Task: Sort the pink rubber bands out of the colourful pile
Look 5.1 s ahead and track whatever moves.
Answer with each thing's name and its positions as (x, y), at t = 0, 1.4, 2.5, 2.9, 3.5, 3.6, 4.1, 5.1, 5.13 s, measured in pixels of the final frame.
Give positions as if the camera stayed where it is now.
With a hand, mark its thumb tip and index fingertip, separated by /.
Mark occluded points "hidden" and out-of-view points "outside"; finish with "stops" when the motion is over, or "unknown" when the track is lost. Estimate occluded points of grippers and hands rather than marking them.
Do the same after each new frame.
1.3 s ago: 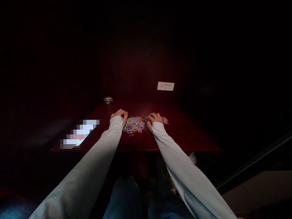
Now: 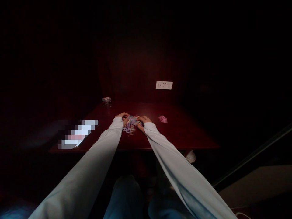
left hand: (128, 118)/(129, 117) (130, 120)/(129, 118) (123, 110)/(125, 113) (127, 113)/(127, 118) (134, 121)/(133, 121) (132, 119)/(132, 119) (131, 118)/(131, 120) (136, 123)/(135, 123) (135, 123)/(135, 123)
right hand: (137, 124)/(135, 120) (134, 126)/(132, 126) (131, 125)/(133, 124) (135, 118)/(136, 119) (136, 118)/(137, 119) (137, 118)/(138, 119) (137, 124)/(136, 122) stops

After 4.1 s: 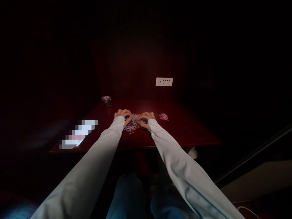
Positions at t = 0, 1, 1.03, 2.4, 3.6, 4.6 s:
pink rubber band: hidden (138, 120) (138, 120) (137, 115) (166, 111) hidden
left hand: (131, 116)/(131, 118) (136, 121)/(135, 121) (136, 121)/(136, 121) (137, 121)/(135, 122) (132, 117)/(132, 119) (126, 110)/(128, 110)
right hand: (137, 122)/(136, 121) (137, 121)/(138, 120) (137, 120)/(138, 120) (138, 117)/(137, 117) (169, 110)/(168, 112) (152, 111)/(151, 108)

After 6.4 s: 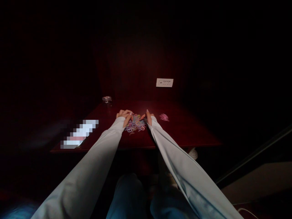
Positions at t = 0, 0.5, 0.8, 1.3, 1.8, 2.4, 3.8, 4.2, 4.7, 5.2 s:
left hand: (131, 112)/(132, 121) (131, 112)/(134, 119) (131, 113)/(134, 121) (131, 113)/(132, 118) (134, 119)/(134, 116) (133, 117)/(134, 116) (135, 121)/(135, 119) (132, 119)/(132, 117) (132, 116)/(131, 112) (129, 116)/(131, 114)

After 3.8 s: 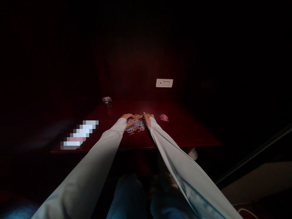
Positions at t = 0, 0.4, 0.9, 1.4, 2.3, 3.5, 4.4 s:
left hand: (135, 121)/(135, 119) (132, 119)/(132, 117) (131, 117)/(131, 113) (129, 117)/(131, 115) (132, 119)/(135, 117) (131, 119)/(132, 121) (129, 114)/(130, 116)
right hand: (143, 111)/(138, 118) (143, 110)/(137, 118) (143, 110)/(138, 119) (143, 110)/(138, 119) (137, 122)/(136, 119) (134, 123)/(131, 118) (134, 122)/(133, 113)

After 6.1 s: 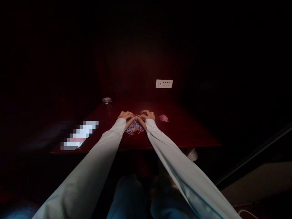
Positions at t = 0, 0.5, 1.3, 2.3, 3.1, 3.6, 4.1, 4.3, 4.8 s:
left hand: (134, 118)/(135, 120) (134, 117)/(134, 120) (133, 117)/(133, 119) (133, 117)/(133, 118) (132, 116)/(132, 118) (131, 115)/(131, 117) (128, 113)/(128, 116) (127, 113)/(127, 116) (133, 115)/(133, 118)
right hand: (137, 117)/(137, 119) (137, 117)/(138, 120) (137, 117)/(138, 119) (140, 115)/(141, 118) (143, 114)/(143, 117) (145, 113)/(145, 117) (146, 113)/(146, 116) (147, 113)/(146, 116) (140, 114)/(141, 118)

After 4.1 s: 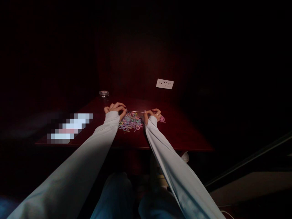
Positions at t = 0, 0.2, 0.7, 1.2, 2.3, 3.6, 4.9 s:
pink rubber band: (136, 111) (135, 111) (135, 113) (135, 113) (159, 109) hidden hidden
left hand: (125, 110)/(125, 112) (124, 109)/(124, 112) (131, 111)/(130, 115) (132, 113)/(132, 116) (128, 111)/(129, 113) (129, 114)/(129, 112) (128, 113)/(130, 113)
right hand: (145, 111)/(144, 115) (145, 111)/(144, 115) (138, 112)/(138, 116) (137, 112)/(136, 116) (160, 110)/(159, 112) (164, 114)/(162, 111) (146, 112)/(141, 122)

